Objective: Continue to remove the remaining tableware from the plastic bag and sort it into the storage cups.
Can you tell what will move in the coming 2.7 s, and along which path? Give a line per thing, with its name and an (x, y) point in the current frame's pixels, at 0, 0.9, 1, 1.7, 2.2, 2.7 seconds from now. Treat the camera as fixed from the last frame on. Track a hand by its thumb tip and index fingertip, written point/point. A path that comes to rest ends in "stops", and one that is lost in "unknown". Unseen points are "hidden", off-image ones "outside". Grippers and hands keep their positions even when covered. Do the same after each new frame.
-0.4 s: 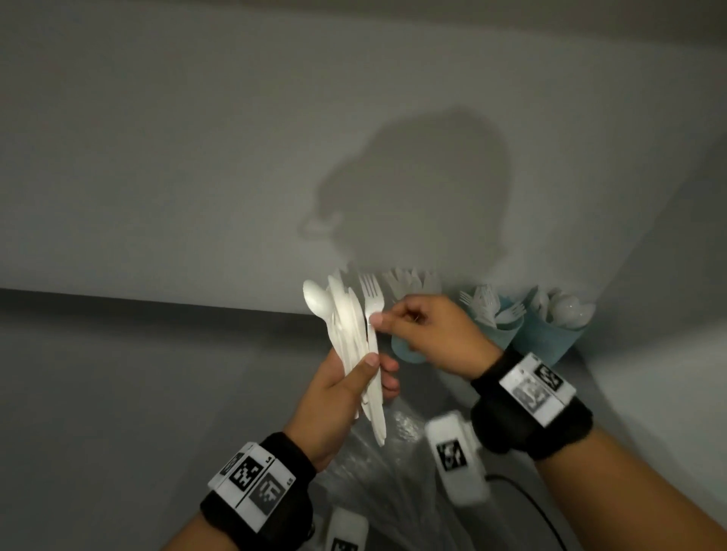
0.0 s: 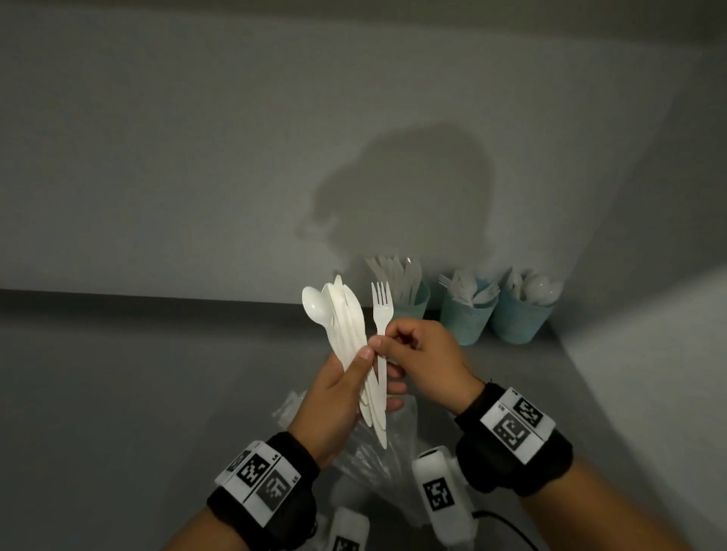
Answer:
pair of white plastic spoons: (333, 339) (357, 310) (357, 312) (364, 337) (367, 336) (359, 332)
bunch of white plastic knives: (359, 352) (377, 326) (376, 327) (395, 347) (399, 343) (392, 319)
left hand: (369, 346)/(385, 339) (388, 320)/(397, 329) (390, 324)/(399, 327) (387, 352)/(404, 335) (387, 350)/(411, 349) (382, 331)/(411, 338)
right hand: (372, 338)/(383, 355) (470, 290)/(485, 284) (465, 279)/(479, 263) (388, 336)/(381, 339) (387, 341)/(379, 348) (376, 327)/(375, 339)

